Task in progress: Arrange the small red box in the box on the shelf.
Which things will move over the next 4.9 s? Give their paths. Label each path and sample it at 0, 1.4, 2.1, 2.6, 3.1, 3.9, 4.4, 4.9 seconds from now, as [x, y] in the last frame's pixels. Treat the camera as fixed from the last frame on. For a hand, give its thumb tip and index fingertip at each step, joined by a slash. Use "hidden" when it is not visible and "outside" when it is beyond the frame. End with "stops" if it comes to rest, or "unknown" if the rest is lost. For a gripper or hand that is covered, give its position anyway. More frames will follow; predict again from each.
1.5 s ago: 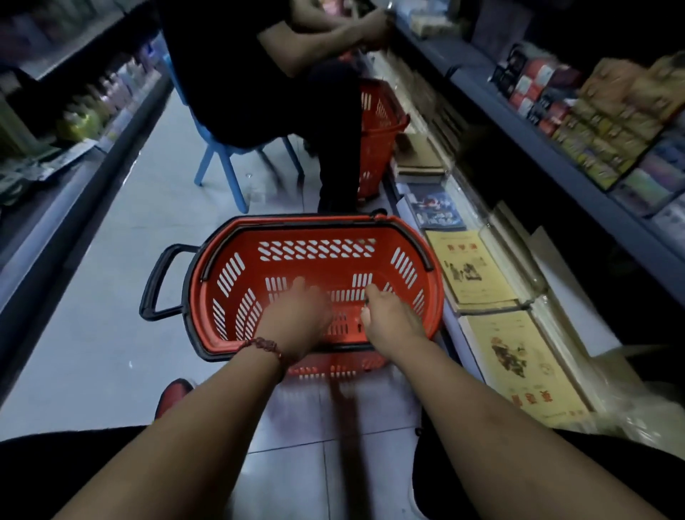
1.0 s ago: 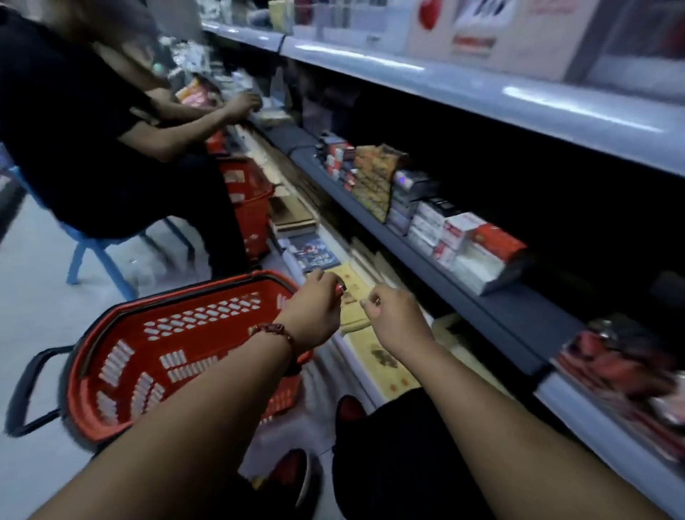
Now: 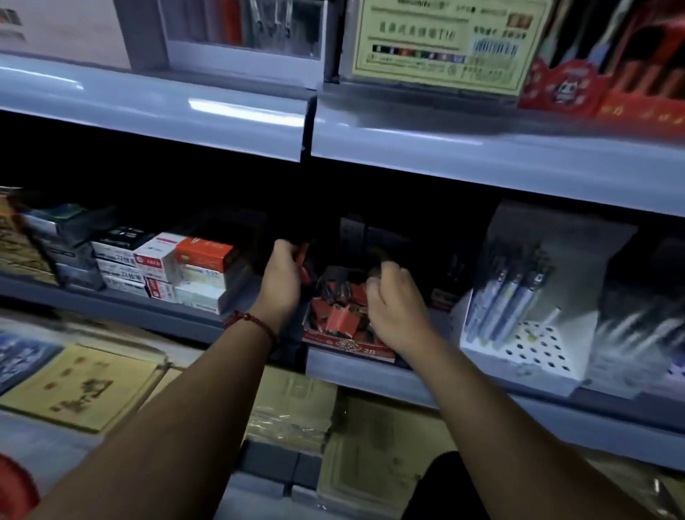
small red eraser box: [303, 261] [337, 282] [333, 289] [330, 281] [324, 281] [296, 277] stops
small red eraser box: hidden hidden hidden [314, 305] [315, 309] [312, 305] [303, 268] [324, 285]
small red eraser box: hidden hidden hidden hidden [331, 300] [337, 292] [359, 267] [357, 286]
left hand: [295, 242]/[322, 254] [322, 254]/[336, 275] [333, 263]/[322, 275] [305, 255]/[336, 268] [316, 325]/[310, 286] [327, 326]/[319, 295] [318, 281]/[305, 259] [312, 281]/[321, 276]
right hand: [373, 276]/[375, 291] [342, 296]/[352, 279] [339, 306]/[347, 279] [337, 304]/[346, 265] [343, 303]/[330, 273] [337, 303]/[342, 287] [366, 269]/[383, 296] [365, 278]/[378, 304]

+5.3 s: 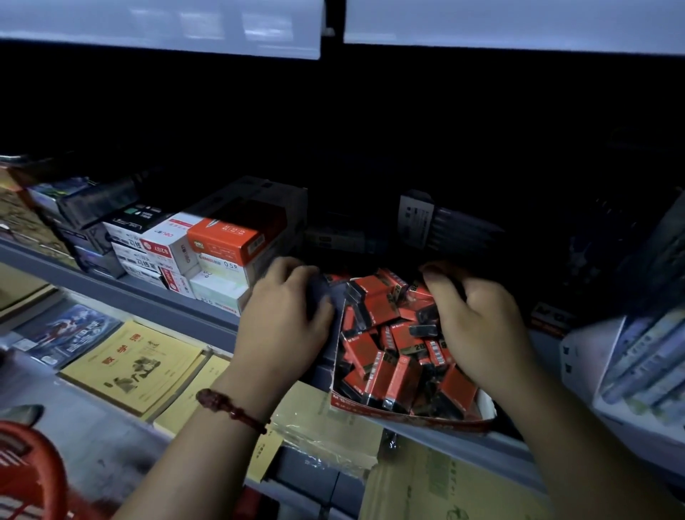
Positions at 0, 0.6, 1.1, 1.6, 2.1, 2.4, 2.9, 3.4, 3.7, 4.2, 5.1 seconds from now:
small red eraser box: [336, 279] [374, 264] [389, 286] [377, 298] stops
small red eraser box: [404, 383] [404, 383] [404, 383] [397, 383] [426, 303] [427, 285] hidden hidden hidden hidden hidden
small red eraser box: [379, 377] [379, 377] [379, 377] [376, 379] [402, 302] hidden hidden hidden hidden hidden hidden
small red eraser box: hidden hidden hidden hidden [369, 358] [369, 359] [366, 355] [371, 365] [383, 340] [416, 290] hidden
small red eraser box: hidden hidden hidden hidden hidden hidden [358, 388] [358, 388] [358, 388] [364, 385] [415, 289]
left hand: [329, 292]/[318, 269] [366, 275]/[362, 257] [367, 327]/[364, 287] [350, 368]/[360, 363] [351, 365]/[364, 360] [353, 363]/[364, 359] [342, 347]/[345, 330] [342, 345]/[357, 342] [338, 339]/[353, 329] [354, 373]/[373, 355] [332, 329]/[332, 316]
right hand: [429, 269]/[456, 323] [441, 284]/[417, 297] [447, 276]/[427, 279] [390, 395]/[368, 352] [427, 299]/[436, 290] [423, 272]/[465, 318] [393, 339]/[388, 314] [369, 386]/[357, 331] [378, 361]/[381, 315] [399, 298]/[427, 259] [429, 283]/[430, 277]

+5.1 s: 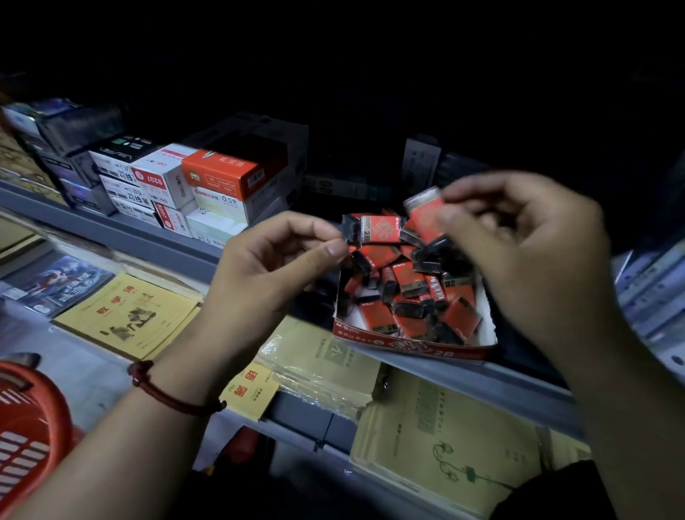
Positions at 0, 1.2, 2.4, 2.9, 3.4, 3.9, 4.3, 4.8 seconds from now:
small red eraser box: [426, 214] [405, 233] stops
small red eraser box: hidden hidden [345, 257] [332, 256] [319, 248] [332, 255] [329, 256] [326, 256]
left hand: [338, 256]/[338, 246] [348, 285]/[354, 275] [350, 281]/[344, 293] [319, 249]/[323, 264] [308, 243]/[308, 260] [317, 250]/[317, 265] stops
right hand: [440, 212]/[441, 204] [363, 312]/[356, 295] [370, 324]/[371, 328] [379, 333]/[368, 332] [367, 321]/[356, 310] [378, 305]/[390, 297] [381, 298]/[380, 289] [379, 311]/[383, 310]

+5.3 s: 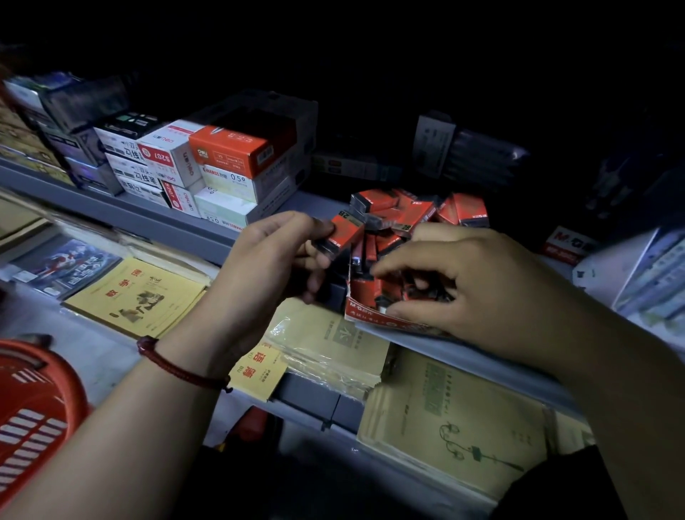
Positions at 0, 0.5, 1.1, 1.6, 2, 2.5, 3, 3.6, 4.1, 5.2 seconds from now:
small red eraser box: [340, 235] [342, 237] [350, 238] [369, 244] [375, 231] [371, 268] [365, 289] [394, 295] stops
small red eraser box: hidden hidden hidden hidden hidden hidden hidden [416, 230] [473, 226] [412, 249]
left hand: [326, 229]/[328, 245] [326, 230]/[330, 248] [336, 229]/[336, 250] [347, 250]/[352, 253] [357, 239]/[348, 229] [356, 256]/[361, 237] [359, 266]/[356, 281] [379, 257]/[372, 270] [434, 252]/[440, 240] [362, 222]/[375, 217]
right hand: [391, 309]/[371, 278] [380, 308]/[367, 290] [388, 298]/[403, 315] [391, 234]/[387, 201] [384, 239]/[414, 245] [380, 255]/[387, 250] [368, 281]/[377, 291] [428, 232]/[421, 229] [460, 248]/[483, 226] [426, 231]/[427, 229]

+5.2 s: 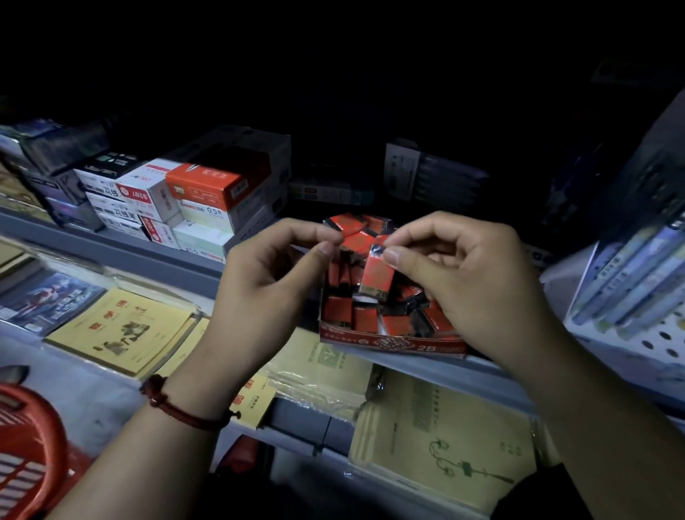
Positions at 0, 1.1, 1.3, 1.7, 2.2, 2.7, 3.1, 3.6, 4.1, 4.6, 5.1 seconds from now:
red cardboard display box of erasers: [391, 292] [391, 292] [391, 292] [391, 292] [391, 292] [391, 292] [374, 284] [296, 268] [298, 271] [338, 274] [413, 286]
small red eraser box: [377, 272] [390, 298] [390, 298] [390, 298] hidden hidden hidden hidden hidden hidden hidden
small red eraser box: hidden hidden hidden hidden hidden hidden hidden hidden [423, 250] [424, 243] [408, 243]
small red eraser box: hidden [368, 258] [368, 258] [368, 258] [368, 258] [368, 258] [354, 253] [272, 241] [277, 242] [317, 247] [388, 262]
left hand: [330, 248]/[341, 243] [330, 302]/[362, 312] [332, 300]/[362, 312] [335, 294]/[360, 306] [343, 274]/[345, 254] [342, 279]/[342, 261] [310, 281]/[308, 271] [230, 252]/[230, 259] [233, 262]/[241, 267] [266, 265]/[276, 274] [347, 289]/[348, 298]
right hand: [389, 255]/[389, 253] [403, 291]/[392, 289] [408, 290]/[406, 287] [395, 278]/[405, 278] [376, 260]/[391, 228] [384, 249]/[392, 231] [410, 251]/[431, 246] [389, 242]/[380, 251] [425, 247]/[422, 247] [427, 242]/[422, 239] [466, 229]/[474, 265]

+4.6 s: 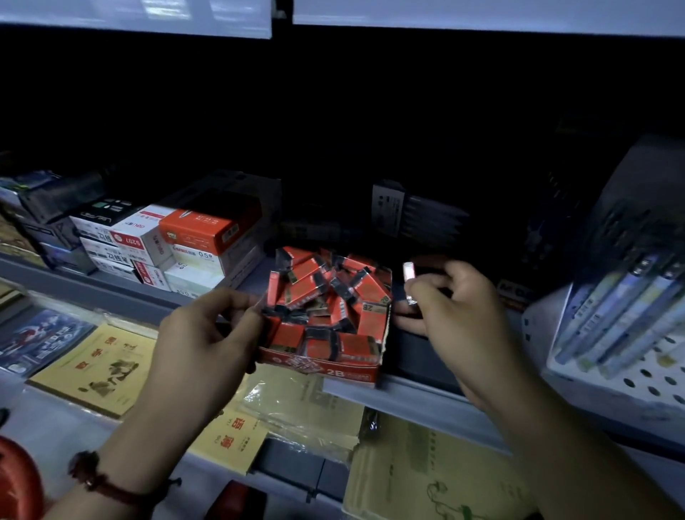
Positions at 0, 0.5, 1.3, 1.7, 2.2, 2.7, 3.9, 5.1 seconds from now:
red cardboard display box of erasers: [326, 314] [400, 326] [384, 332] stops
small red eraser box: [410, 282] [394, 285] [360, 290] [357, 291] [346, 301] [347, 325] [347, 345] [347, 345]
small red eraser box: [306, 288] [375, 303] hidden hidden hidden hidden [370, 300] [375, 335]
left hand: [255, 308]/[265, 317] [335, 332]/[336, 341] [362, 325]/[355, 296] [342, 324]/[339, 291] [325, 315]/[331, 269] [329, 312]/[335, 292] [341, 317]/[343, 312] [342, 335]/[354, 317]
right hand: [412, 282]/[407, 279] [449, 269]/[458, 304] [381, 265]/[365, 272] [378, 287]/[383, 281] [367, 290]/[372, 278] [355, 316]/[348, 299] [364, 303]/[385, 288] [375, 312]/[382, 321]

